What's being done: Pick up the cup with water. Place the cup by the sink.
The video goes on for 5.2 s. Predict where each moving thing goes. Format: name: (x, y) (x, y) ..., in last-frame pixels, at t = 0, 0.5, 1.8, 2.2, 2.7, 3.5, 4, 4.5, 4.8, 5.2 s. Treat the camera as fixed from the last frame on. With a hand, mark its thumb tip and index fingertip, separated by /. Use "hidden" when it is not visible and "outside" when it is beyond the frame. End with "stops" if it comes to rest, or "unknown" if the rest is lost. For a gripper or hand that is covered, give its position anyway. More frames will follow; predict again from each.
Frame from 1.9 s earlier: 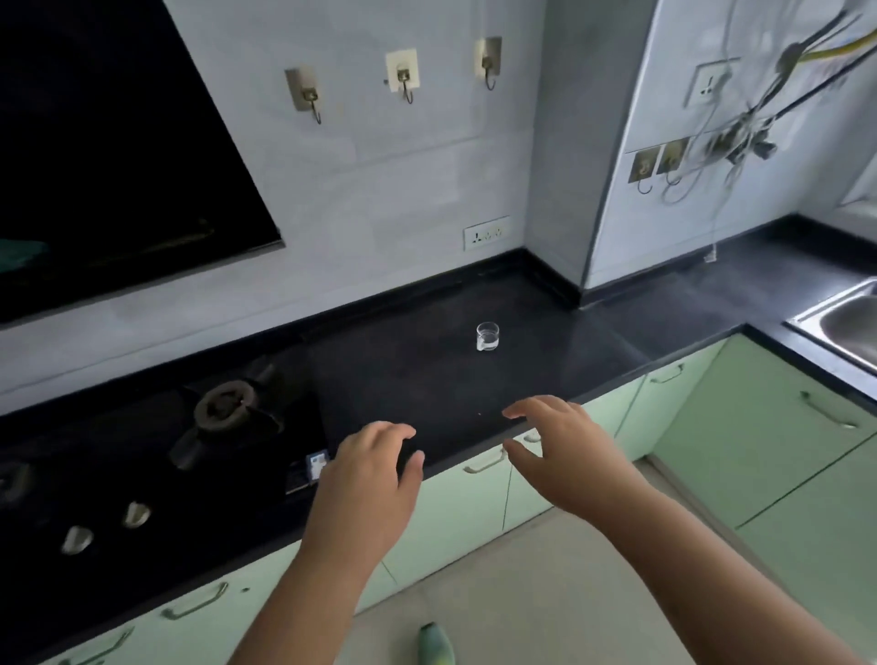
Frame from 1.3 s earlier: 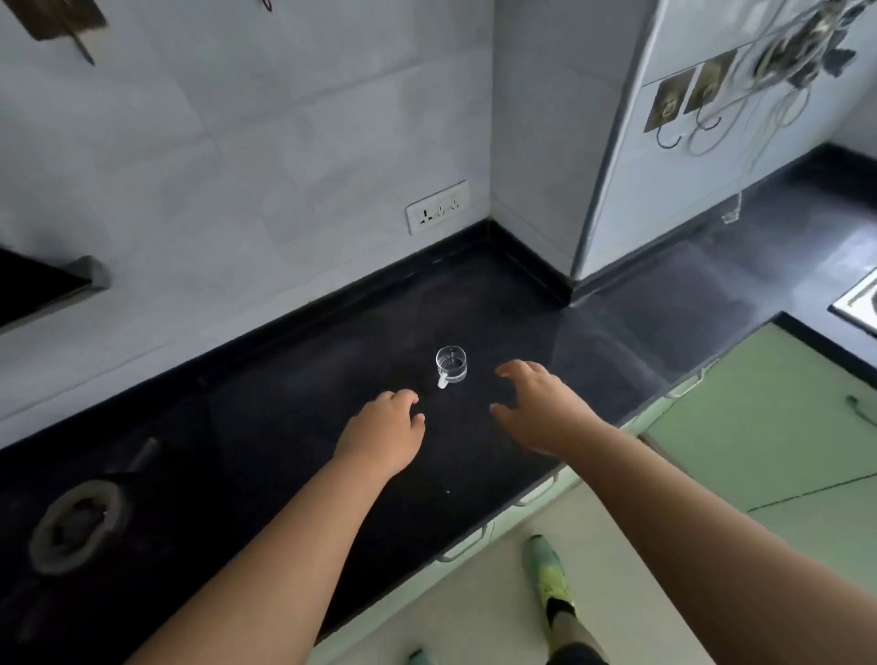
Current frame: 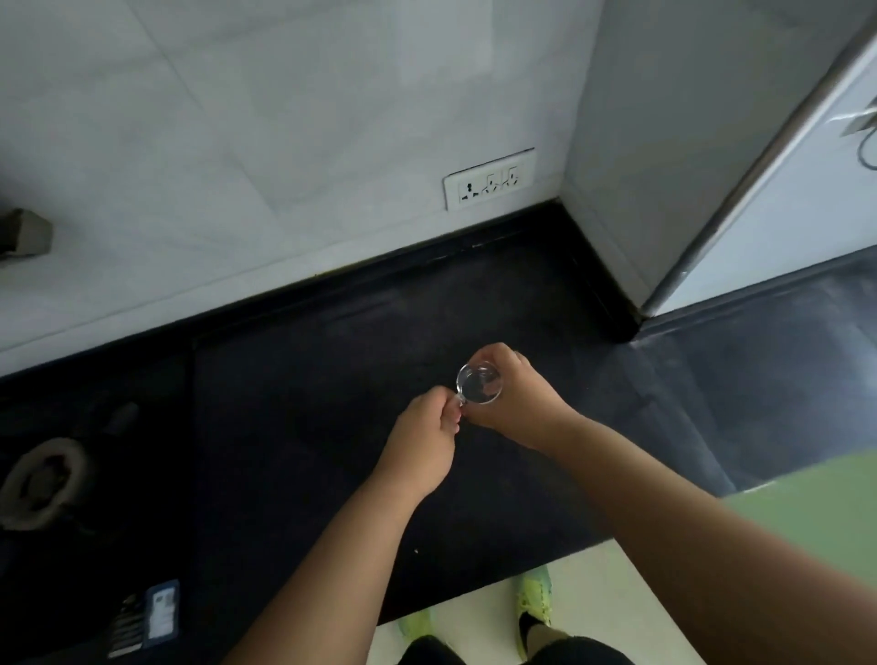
small clear glass cup: (480, 383) (493, 405) hidden hidden hidden hidden outside outside outside hidden
right hand: (460, 413)/(472, 364) (469, 449)/(500, 376) unknown

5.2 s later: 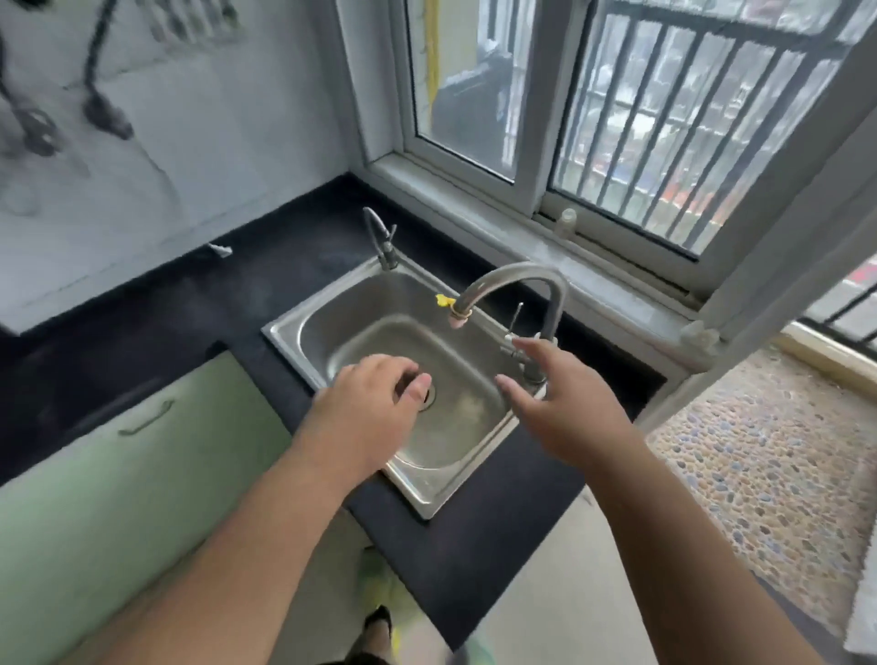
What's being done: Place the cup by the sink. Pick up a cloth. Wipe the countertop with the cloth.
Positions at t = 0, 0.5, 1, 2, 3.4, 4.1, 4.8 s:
left hand: (422, 375)/(415, 365) outside unknown
right hand: (495, 376)/(511, 334) outside unknown

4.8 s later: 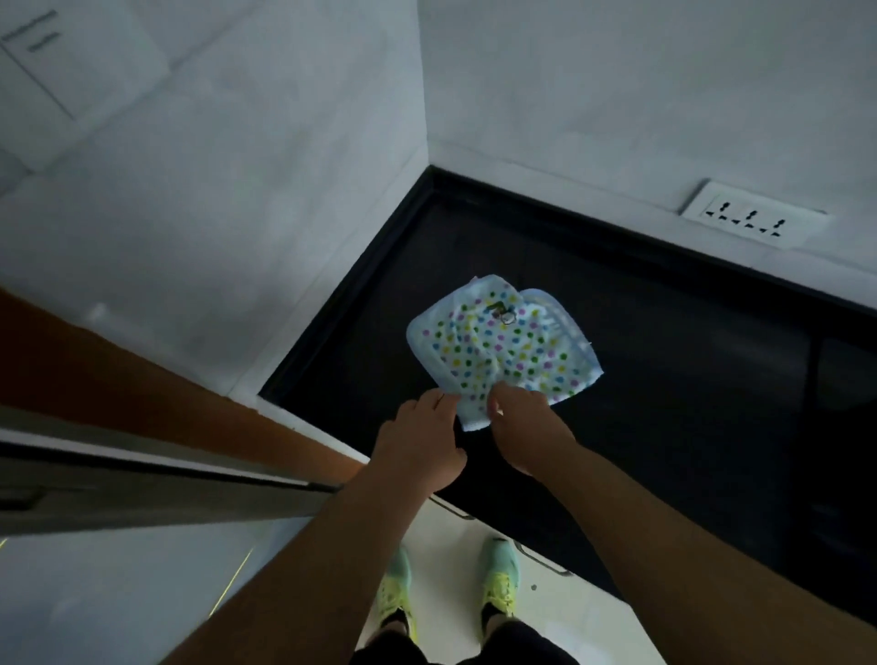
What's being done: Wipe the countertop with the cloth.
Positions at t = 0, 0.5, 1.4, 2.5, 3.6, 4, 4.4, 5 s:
light blue polka-dot cloth: (503, 348) (481, 410) outside hidden hidden hidden hidden hidden
left hand: (466, 446)/(458, 390) (466, 392)/(479, 389) outside unknown
right hand: (505, 422)/(495, 412) (538, 359)/(523, 352) unknown

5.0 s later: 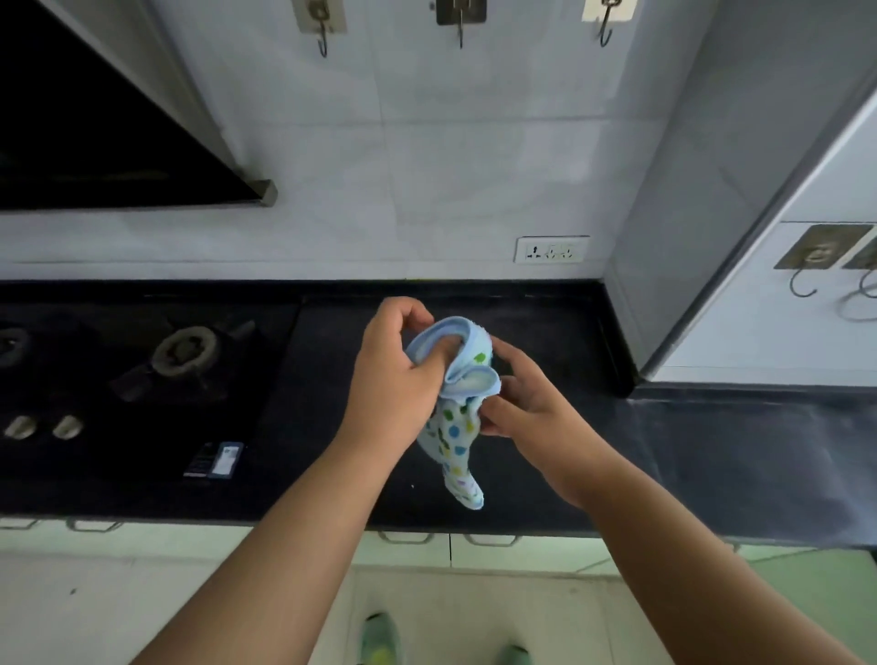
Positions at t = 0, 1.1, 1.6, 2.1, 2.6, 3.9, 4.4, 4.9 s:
light blue polka-dot cloth: (455, 400) (422, 381) (421, 353) (407, 390) (426, 385) (432, 419) (436, 355) (475, 354)
left hand: (452, 337)/(434, 323) (331, 310)/(310, 291) (271, 288)/(259, 289) (272, 334)/(263, 328) (289, 286)/(274, 284) (440, 425)/(431, 395) (444, 343)/(432, 319) (485, 358)/(476, 333)
right hand: (474, 399)/(474, 337) (525, 324)/(531, 314) (578, 329)/(582, 345) (550, 377)/(546, 383) (539, 302)/(546, 299) (442, 415)/(461, 385) (447, 343)/(461, 320) (490, 356)/(509, 334)

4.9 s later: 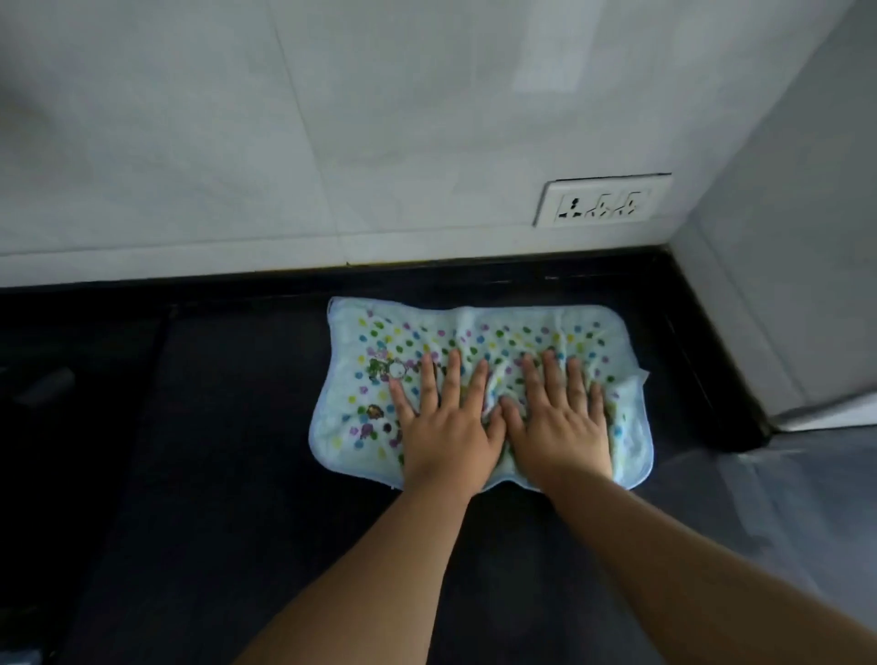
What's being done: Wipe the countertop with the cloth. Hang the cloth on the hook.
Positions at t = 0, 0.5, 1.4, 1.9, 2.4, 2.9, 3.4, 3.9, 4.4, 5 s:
light blue polka-dot cloth: (482, 394) (437, 531) (491, 469) (535, 589) hidden hidden hidden hidden hidden hidden
left hand: (503, 404)/(481, 356) (413, 561)/(398, 498) (493, 494)/(478, 444) (488, 525)/(517, 538) unknown
right hand: (510, 398)/(535, 353) (425, 553)/(444, 483) (509, 486)/(539, 432) (549, 538)/(533, 493) unknown

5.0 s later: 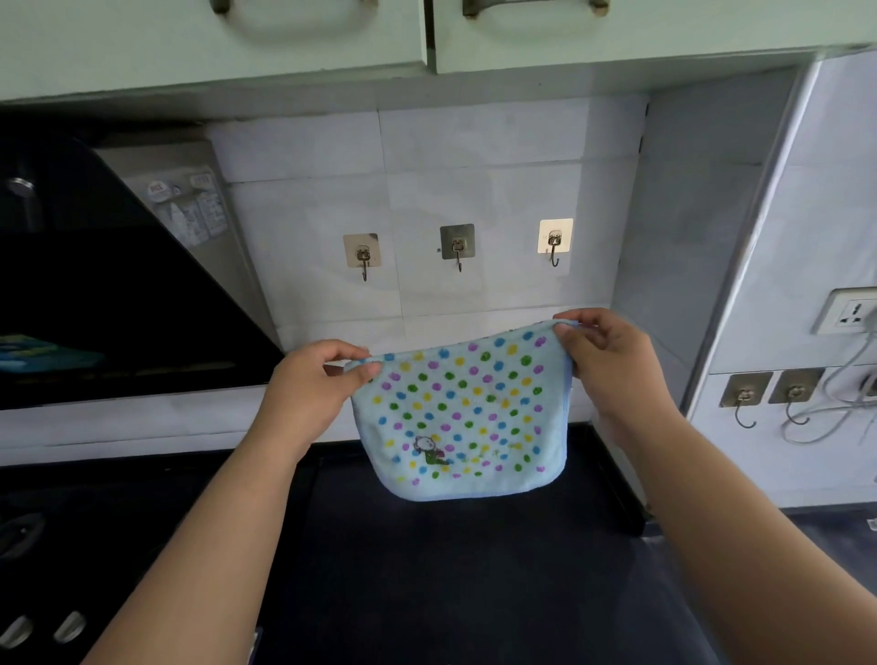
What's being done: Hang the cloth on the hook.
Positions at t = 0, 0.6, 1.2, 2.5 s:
light blue polka-dot cloth: (463, 414) (437, 410) (443, 426) (457, 322)
left hand: (379, 361)/(373, 357) (368, 360)/(372, 337) (363, 370)/(356, 369) (441, 317)/(436, 314)
right hand: (565, 325)/(558, 322) (530, 338)/(535, 307) (545, 356)/(561, 363) (482, 309)/(481, 307)

